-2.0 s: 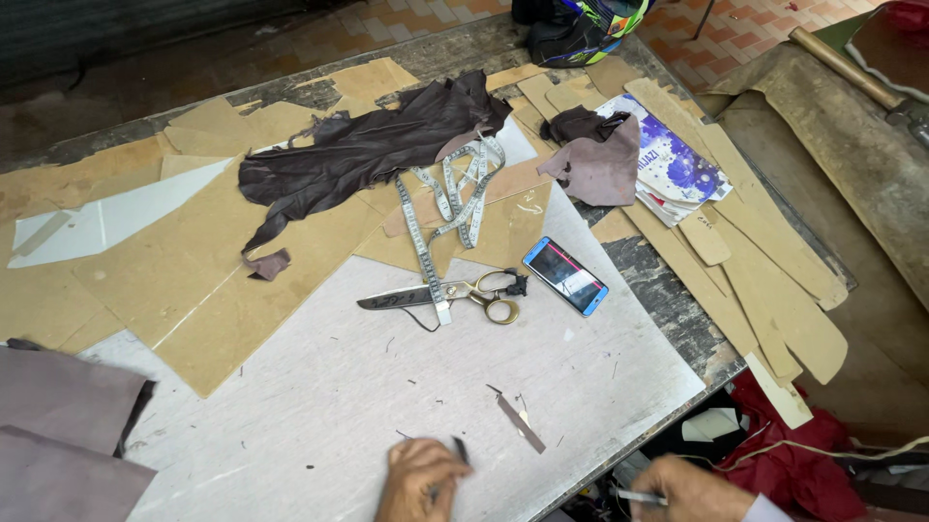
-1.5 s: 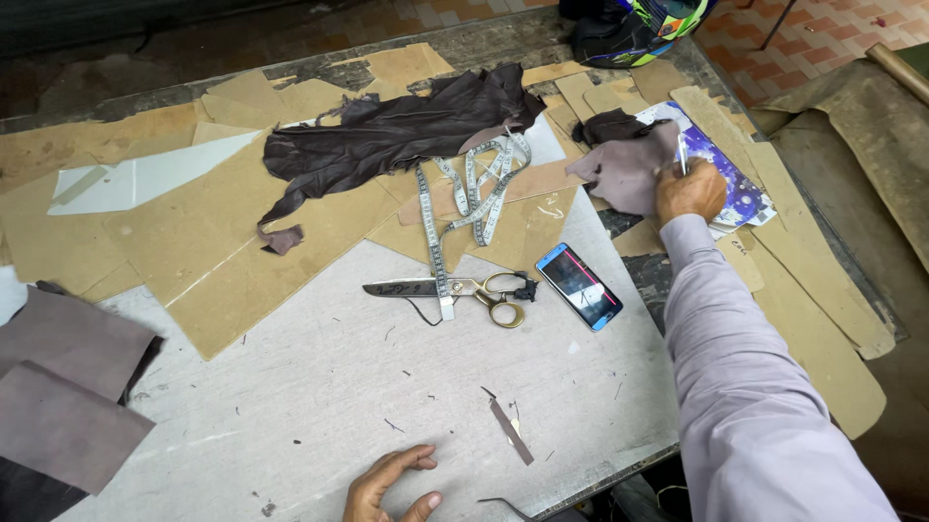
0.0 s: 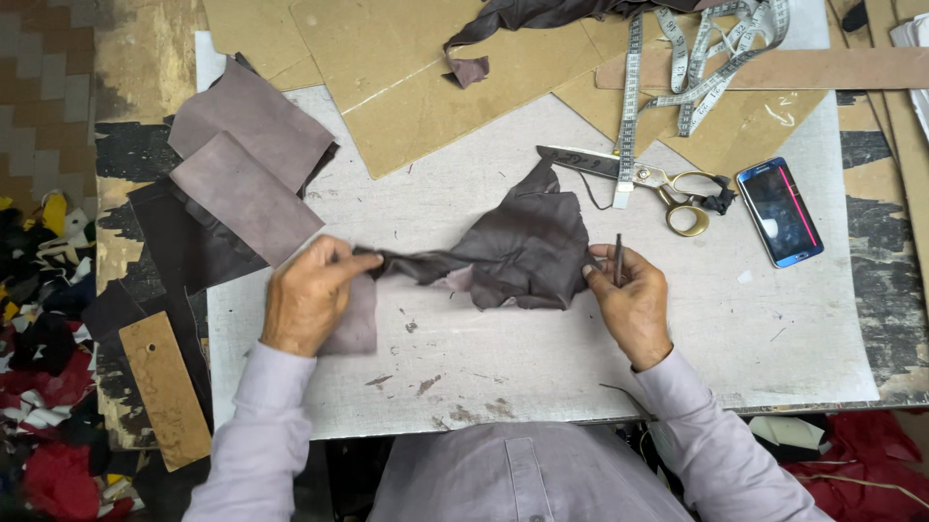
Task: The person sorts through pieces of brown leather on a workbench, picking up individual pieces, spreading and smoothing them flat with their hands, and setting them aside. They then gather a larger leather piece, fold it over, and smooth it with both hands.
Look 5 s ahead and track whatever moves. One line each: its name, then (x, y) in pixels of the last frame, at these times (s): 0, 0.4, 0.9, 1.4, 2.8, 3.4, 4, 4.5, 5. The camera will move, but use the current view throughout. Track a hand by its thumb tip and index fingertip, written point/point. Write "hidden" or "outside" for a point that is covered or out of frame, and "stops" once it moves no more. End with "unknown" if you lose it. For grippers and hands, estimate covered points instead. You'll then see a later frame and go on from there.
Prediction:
long irregular dark brown leather scrap: (515, 249) (514, 256) (484, 281) (447, 286) (421, 289) (384, 36) (475, 258) (451, 234) (434, 214)
slim metal utility knife: (618, 261) (601, 316) (611, 296) hidden (611, 301) stops
left hand: (355, 264)/(378, 255) (502, 289)/(440, 255) (450, 320)/(416, 282) (412, 303)/(403, 287) (341, 243)/(358, 235) outside (440, 275)/(419, 254) (429, 287)/(402, 248) (420, 289)/(400, 251)
right hand: (588, 271)/(592, 252) (559, 315)/(579, 300) (581, 306)/(607, 277) (483, 282)/(490, 258) (468, 343)/(473, 356) (519, 57)/(510, 76) (509, 305)/(519, 264) (453, 380)/(436, 267) (424, 337)/(417, 233)

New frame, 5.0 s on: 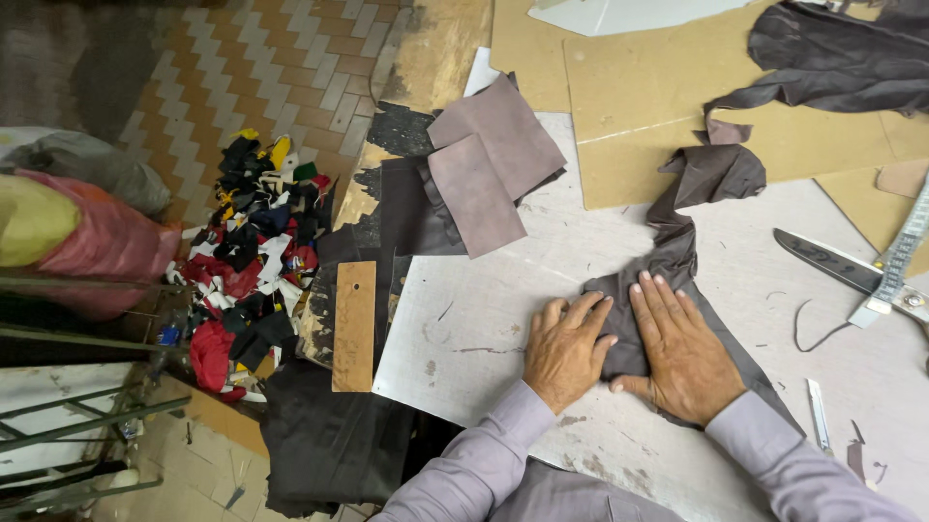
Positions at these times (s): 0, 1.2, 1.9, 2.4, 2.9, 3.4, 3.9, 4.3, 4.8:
long irregular dark brown leather scrap: (665, 276) (664, 286) (656, 294) (663, 237) (668, 261) (670, 255) (673, 260) (669, 262) (672, 254)
mauve rectangular leather piece: (476, 194) (476, 194) (464, 195) (674, 321) (667, 342) (678, 340) (695, 347) (704, 358) (710, 356)
left hand: (616, 340)/(609, 297) (585, 360)/(601, 308) (590, 362)/(597, 295) (602, 365)/(608, 295) (619, 364)/(634, 310) (626, 348)/(635, 305) (674, 366)/(671, 306) (682, 376)/(684, 320) (688, 387)/(693, 308)
right hand: (609, 390)/(639, 287) (538, 307)/(548, 277) (477, 225)/(499, 215) (738, 332)/(738, 314) (702, 373)/(710, 359) (729, 376)/(735, 367) (798, 418)/(808, 409) (719, 421)/(747, 404) (719, 417)/(745, 405)

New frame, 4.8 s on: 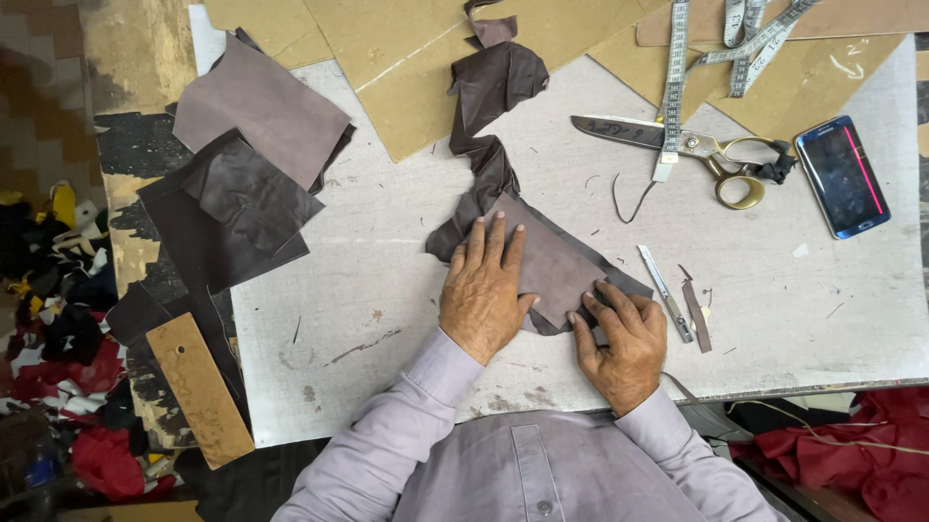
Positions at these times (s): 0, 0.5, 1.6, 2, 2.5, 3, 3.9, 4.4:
long irregular dark brown leather scrap: (491, 174) (480, 172) (485, 163) (488, 167) (491, 155) stops
slim metal utility knife: (665, 293) (665, 293) (665, 293) (665, 293) (665, 293) (665, 293) (654, 196) (481, 212)
mauve rectangular leather piece: (549, 261) (548, 265) (546, 248) (547, 253) (557, 259) (565, 260) (540, 238) (533, 245)
left hand: (540, 298)/(517, 224) (535, 296)/(516, 226) (538, 293)/(513, 202) (539, 293)/(514, 201) (545, 296)/(518, 224) (564, 314)/(550, 236) (551, 291)/(530, 225) (546, 284)/(526, 223)
right hand: (572, 314)/(587, 295) (504, 191)/(507, 131) (558, 292)/(561, 268) (560, 293)/(560, 267) (575, 310)/(571, 290) (581, 355)/(589, 313) (650, 208)/(633, 198) (487, 202)/(461, 202)

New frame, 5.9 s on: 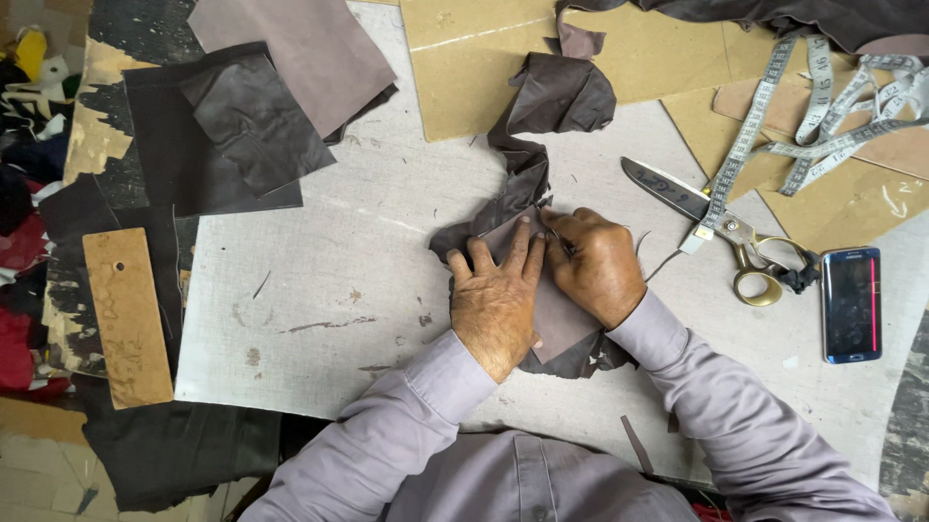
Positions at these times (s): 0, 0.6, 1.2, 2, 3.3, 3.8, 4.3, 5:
slim metal utility knife: (549, 229) (622, 345) (590, 358) (504, 287) (512, 297) (519, 310) (503, 283) (519, 311)
mauve rectangular leather piece: (552, 302) (560, 296) (558, 310) (517, 258) (517, 262) (529, 275) (523, 257) (527, 273)
left hand: (534, 347)/(535, 236) (540, 354)/(540, 243) (535, 322)/(538, 252) (485, 250)/(528, 242) (490, 236)/(523, 243) (486, 236)/(525, 244) (490, 239)/(526, 241) (482, 235)/(525, 244)
right hand: (554, 242)/(543, 216) (641, 384)/(633, 367) (579, 382)/(585, 354) (500, 312)/(487, 278) (501, 318)/(488, 293) (516, 338)/(507, 312) (483, 299)/(476, 274) (507, 327)/(494, 304)

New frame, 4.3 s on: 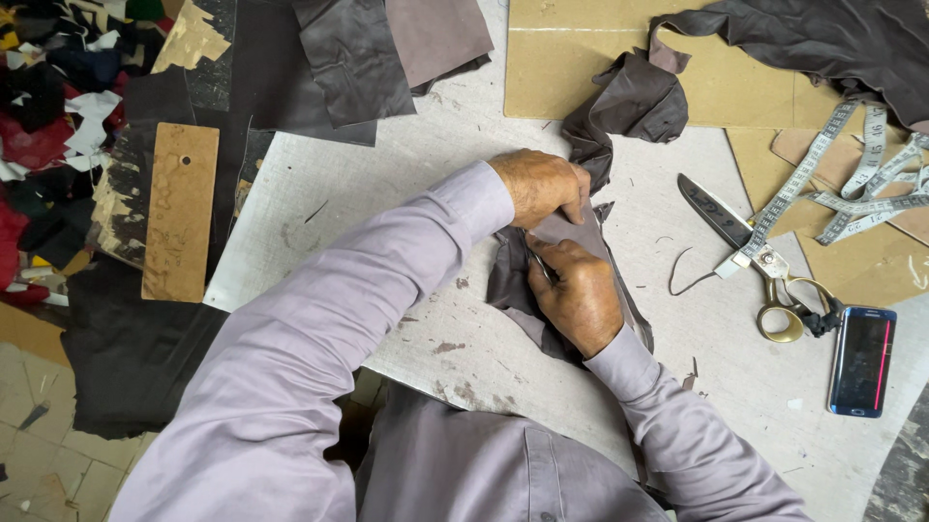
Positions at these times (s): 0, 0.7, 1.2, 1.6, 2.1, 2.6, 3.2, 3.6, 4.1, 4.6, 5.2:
long irregular dark brown leather scrap: (591, 142) (591, 142) (591, 142) (591, 142) (591, 142) (591, 142) (591, 142) (605, 181) (596, 176) (587, 169) (588, 177)
slim metal utility knife: (543, 264) (554, 291) (580, 359) (608, 418) (604, 355) (592, 352) (610, 303) (623, 269) (666, 243) (543, 235) (576, 282)
mauve rectangular leather piece: (575, 238) (579, 248) (590, 272) (608, 287) (631, 294) (639, 276) (649, 286) (637, 319) (666, 286) (663, 249) (663, 249)
left hand: (546, 215)/(580, 224) (540, 209)/(578, 227) (547, 209)/(582, 228) (573, 235)/(573, 227) (577, 346)/(582, 229) (575, 348)/(582, 227) (578, 351)/(584, 239) (554, 284)/(539, 194) (532, 252)/(521, 192) (514, 233)/(507, 190) (504, 234)/(522, 204)
right hand: (531, 266)/(530, 242) (548, 298)/(541, 274) (571, 360)/(565, 335) (601, 423)/(593, 398) (639, 372)/(596, 349) (617, 358)/(594, 349) (757, 319)/(738, 306) (587, 280)/(613, 262) (638, 261)/(636, 245) (543, 254)/(538, 223) (578, 291)/(573, 269)

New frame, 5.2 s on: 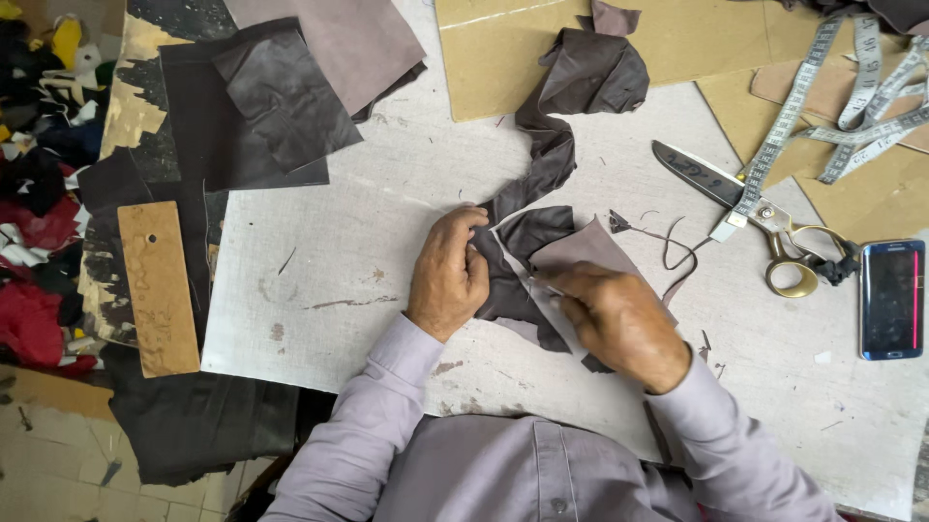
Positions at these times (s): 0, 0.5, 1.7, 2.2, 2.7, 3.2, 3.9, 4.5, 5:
long irregular dark brown leather scrap: (540, 174) (542, 180) (546, 174) (543, 167) (542, 160) (544, 147) stops
slim metal utility knife: (549, 287) (566, 269) (566, 268) (588, 240) (718, 268) (531, 246) (542, 261) stops
mauve rectangular leather piece: (595, 261) (604, 289) (625, 279) (605, 317) (646, 323) (273, 386) (138, 332) (170, 371) (174, 353)
small wrinkled dark leather piece: (286, 101) (286, 101) (286, 101) (286, 101) (286, 101) (286, 101) (300, 164) (336, 274) (339, 293)
smooth dark rectangular leather piece: (225, 128) (225, 128) (225, 128) (225, 128) (225, 128) (225, 128) (225, 128) (232, 109) (359, 183)
dark brown leather cutout: (537, 232) (539, 235) (540, 234) (550, 232) (640, 213) (293, 273) hidden hidden hidden
left hand: (470, 247)/(481, 213) (530, 279)/(520, 270) (429, 215)/(430, 202) (509, 253)/(511, 223) (530, 300)/(499, 238) (334, 306)/(323, 271) (217, 283)/(241, 261) (261, 280)/(258, 255) (254, 277)/(263, 256)
right hand: (555, 293)/(546, 272) (562, 273)/(569, 248) (566, 274)/(572, 249) (567, 272)/(597, 244) (656, 270)/(672, 259) (510, 258)/(537, 243) (258, 184)/(263, 181) (196, 89)/(220, 17) (368, 161)/(378, 162)

